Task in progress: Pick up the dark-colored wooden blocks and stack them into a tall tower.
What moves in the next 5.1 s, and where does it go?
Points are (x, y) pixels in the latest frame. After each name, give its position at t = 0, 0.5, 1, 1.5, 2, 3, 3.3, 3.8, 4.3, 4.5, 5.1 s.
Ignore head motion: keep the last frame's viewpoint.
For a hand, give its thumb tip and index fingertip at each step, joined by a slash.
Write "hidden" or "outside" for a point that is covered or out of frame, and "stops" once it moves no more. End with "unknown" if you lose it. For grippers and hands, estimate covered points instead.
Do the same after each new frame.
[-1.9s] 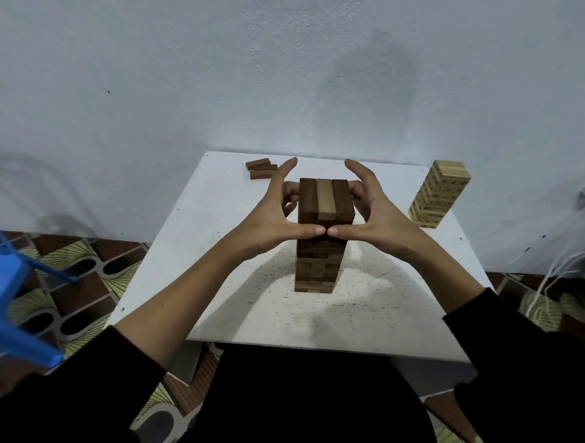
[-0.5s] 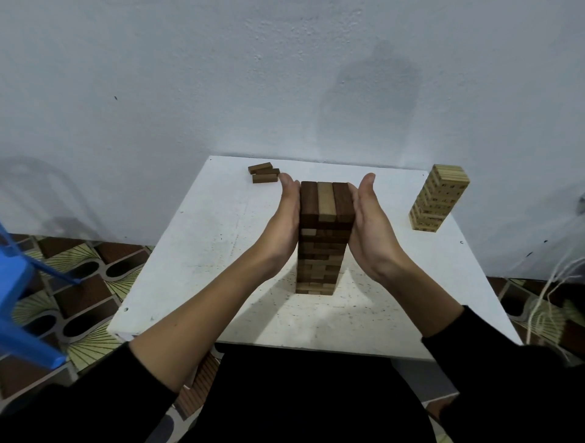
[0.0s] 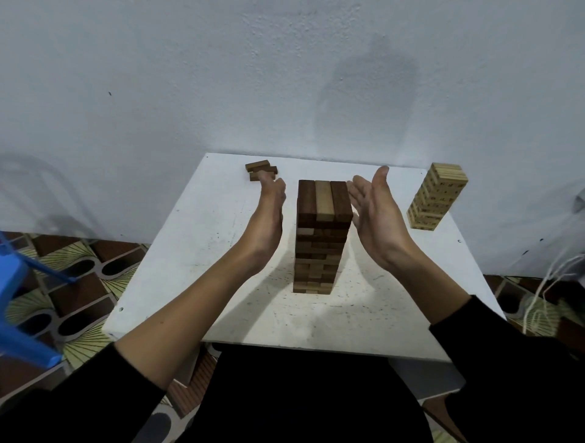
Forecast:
three brown wooden blocks: (261, 169) (261, 169) (266, 169) (298, 194) (300, 199) (301, 199) (301, 198) (315, 137) (327, 179) (327, 189) (327, 189)
left hand: (263, 173)/(283, 178) (259, 189)/(251, 175) (272, 181)/(258, 168) (303, 207)/(296, 179) (298, 216)/(291, 183) (297, 217)/(288, 178) (298, 214)/(290, 177) (307, 152)/(290, 98) (317, 198)/(300, 132) (317, 208)/(301, 142) (326, 217)/(302, 145)
right hand: (380, 170)/(353, 174) (317, 180)/(311, 172) (286, 177)/(279, 169) (303, 204)/(306, 182) (307, 212)/(309, 186) (308, 213)/(309, 181) (310, 211)/(308, 180) (325, 156)/(330, 106) (342, 201)/(337, 142) (344, 212)/(336, 153) (328, 217)/(333, 150)

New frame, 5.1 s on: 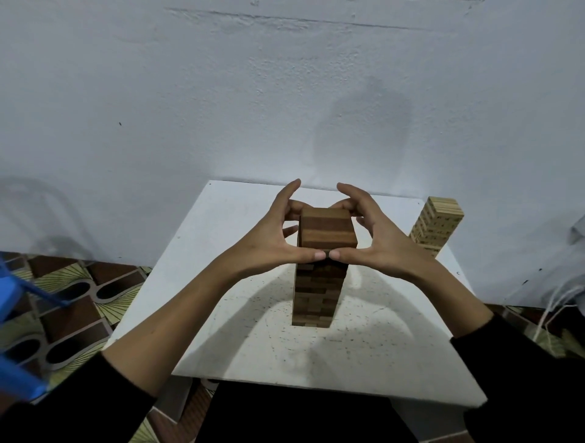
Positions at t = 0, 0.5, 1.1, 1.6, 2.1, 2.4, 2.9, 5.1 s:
left hand: (326, 255)/(303, 182) (326, 254)/(300, 183) (292, 204)/(306, 210) (282, 209)/(313, 208) (330, 257)/(300, 191) (323, 254)/(300, 189) (327, 253)/(300, 192) (296, 201)/(300, 209)
right hand: (328, 254)/(333, 189) (326, 253)/(334, 188) (376, 212)/(328, 214) (366, 211)/(317, 212) (324, 263)/(342, 198) (322, 261)/(339, 194) (326, 256)/(340, 196) (378, 212)/(343, 210)

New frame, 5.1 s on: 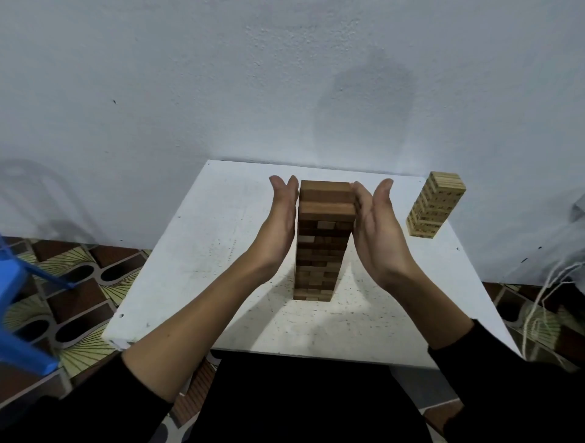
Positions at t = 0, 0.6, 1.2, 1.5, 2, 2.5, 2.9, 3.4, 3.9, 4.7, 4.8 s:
left hand: (296, 169)/(300, 182) (297, 182)/(330, 182) (249, 204)/(279, 204) (275, 279)/(281, 258) (309, 307)/(294, 241) (316, 307)/(289, 250) (316, 305)/(293, 251) (317, 304)/(297, 253) (309, 307)/(290, 251) (311, 301)/(302, 244) (312, 301)/(303, 244)
right hand: (379, 181)/(344, 183) (364, 178)/(319, 183) (382, 205)/(361, 201) (343, 296)/(342, 256) (315, 305)/(321, 247) (304, 312)/(326, 260) (305, 309)/(324, 256) (305, 309)/(324, 256) (313, 303)/(335, 249) (314, 302)/(327, 241) (314, 301)/(326, 242)

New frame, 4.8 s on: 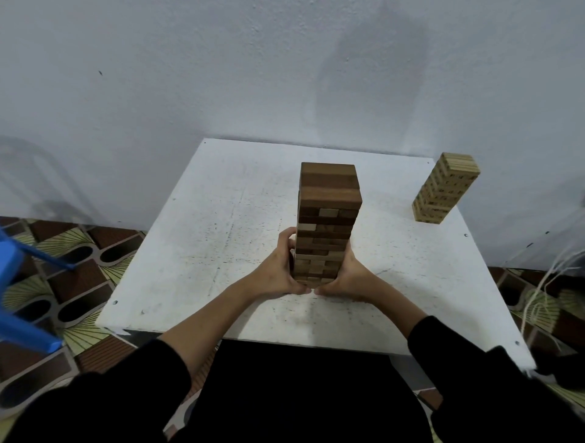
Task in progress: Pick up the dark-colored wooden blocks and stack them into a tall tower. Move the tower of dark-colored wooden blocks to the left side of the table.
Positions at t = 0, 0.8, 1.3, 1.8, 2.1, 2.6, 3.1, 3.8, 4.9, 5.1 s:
three brown wooden blocks: (330, 185) (328, 187) (316, 173) (295, 135) (292, 122) (292, 115) stops
dark wooden block tower: (325, 230) (323, 233) (313, 218) (294, 176) (292, 162) (291, 155) stops
light wooden block tower: (446, 188) (446, 188) (446, 188) (446, 188) (446, 188) (446, 188) (446, 188) (446, 188) (438, 188) (418, 186)
left hand: (312, 288)/(304, 230) (312, 291)/(304, 233) (302, 276)/(294, 218) (288, 233)/(281, 184) (287, 218)/(280, 172) (286, 212)/(279, 167) (278, 223)/(255, 189) (386, 244)/(382, 221) (416, 219)/(409, 188) (398, 218)/(391, 187)
right hand: (315, 289)/(327, 228) (316, 291)/(321, 239) (305, 272)/(319, 217) (288, 231)/(303, 184) (285, 216)/(301, 173) (283, 209)/(300, 170) (306, 223)/(329, 179) (427, 241)/(438, 234) (421, 226)/(418, 201) (402, 223)/(401, 201)

